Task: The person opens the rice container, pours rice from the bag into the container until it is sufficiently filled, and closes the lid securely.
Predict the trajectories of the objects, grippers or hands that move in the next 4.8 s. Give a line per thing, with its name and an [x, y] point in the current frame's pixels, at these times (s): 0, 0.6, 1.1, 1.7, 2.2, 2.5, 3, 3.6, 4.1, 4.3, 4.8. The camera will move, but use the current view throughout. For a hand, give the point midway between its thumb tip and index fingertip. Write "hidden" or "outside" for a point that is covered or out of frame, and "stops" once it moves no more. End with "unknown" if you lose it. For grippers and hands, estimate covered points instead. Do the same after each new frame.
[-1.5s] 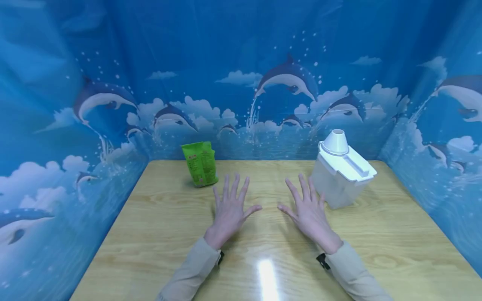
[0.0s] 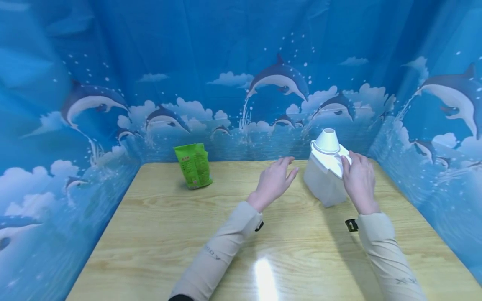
translucent plastic rice container: [325, 185] [323, 187] [318, 191] [317, 192] [316, 193] [315, 194] [310, 196] [308, 196] [302, 198] [301, 197] [297, 199]
white container lid with cone cap: [334, 158] [332, 159] [325, 163] [323, 164] [321, 166] [319, 167] [316, 167] [315, 168] [308, 169] [306, 170] [301, 171]
left hand: [295, 163] [304, 160] [304, 158] [305, 157] [305, 158] [303, 162] [297, 161] [298, 160] [292, 163] [289, 163] [284, 166]
right hand: [348, 155] [345, 157] [338, 160] [336, 161] [332, 162] [330, 162] [332, 163] [333, 167] [327, 168] [325, 169] unknown

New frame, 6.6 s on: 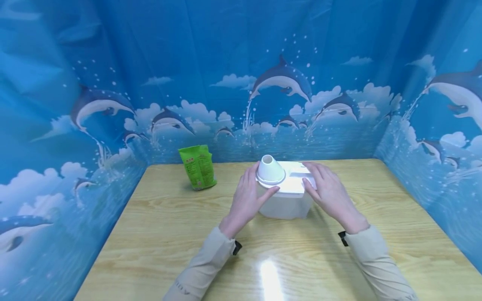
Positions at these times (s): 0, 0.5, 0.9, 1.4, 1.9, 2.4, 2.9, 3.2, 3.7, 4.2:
translucent plastic rice container: [284, 205] [279, 206] [274, 207] [270, 208] [267, 209] [267, 209] [265, 210] stops
white container lid with cone cap: [285, 176] [278, 177] [273, 179] [268, 179] [265, 181] stops
right hand: [303, 172] [297, 172] [291, 173] [285, 173] [282, 175] [282, 175] [268, 180] stops

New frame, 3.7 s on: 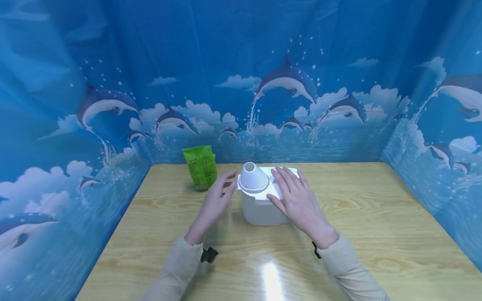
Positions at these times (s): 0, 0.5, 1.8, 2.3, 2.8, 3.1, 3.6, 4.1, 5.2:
left hand: [236, 177] [238, 182] [235, 180] [232, 176] [235, 169] [242, 174] [250, 182] stops

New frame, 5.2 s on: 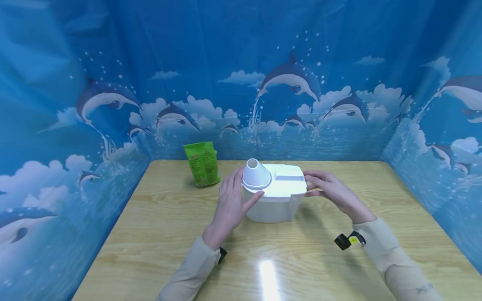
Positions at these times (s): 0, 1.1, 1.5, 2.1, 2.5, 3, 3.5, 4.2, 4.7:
right hand: [304, 174] [300, 176] [298, 175] [298, 165] [292, 166] [296, 167] [299, 173] [301, 171] [298, 177]

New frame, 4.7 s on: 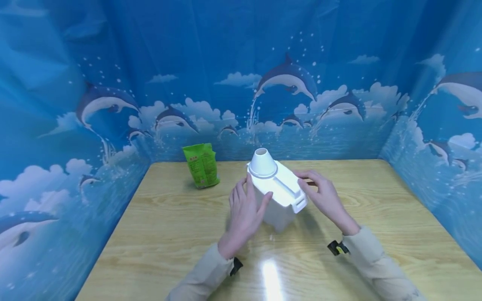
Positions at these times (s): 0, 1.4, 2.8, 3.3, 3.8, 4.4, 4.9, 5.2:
translucent plastic rice container: [275, 213] [270, 222] stops
left hand: [258, 182] [253, 176] [250, 181] [251, 182] [252, 180] [253, 180] [253, 179] [247, 174]
right hand: [295, 177] [292, 197] [269, 195] [269, 195] unknown

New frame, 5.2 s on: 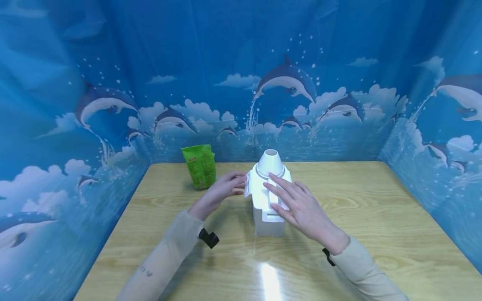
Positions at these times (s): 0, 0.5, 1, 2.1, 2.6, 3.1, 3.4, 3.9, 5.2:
translucent plastic rice container: [269, 226] [269, 226] [269, 226] [269, 226] [269, 226] [269, 226] [269, 226] [269, 226] [269, 209]
white container lid with cone cap: [272, 185] [272, 185] [271, 185] [272, 185] [272, 185] [272, 184] [272, 184] [272, 184] [291, 168]
left hand: [246, 176] [259, 185] [263, 192] [263, 191] [263, 191] [263, 191] [263, 191] [262, 191] [254, 185]
right hand: [267, 196] [268, 196] [268, 195] [287, 182] [285, 181] [288, 179] [291, 170] [273, 189] [301, 180]

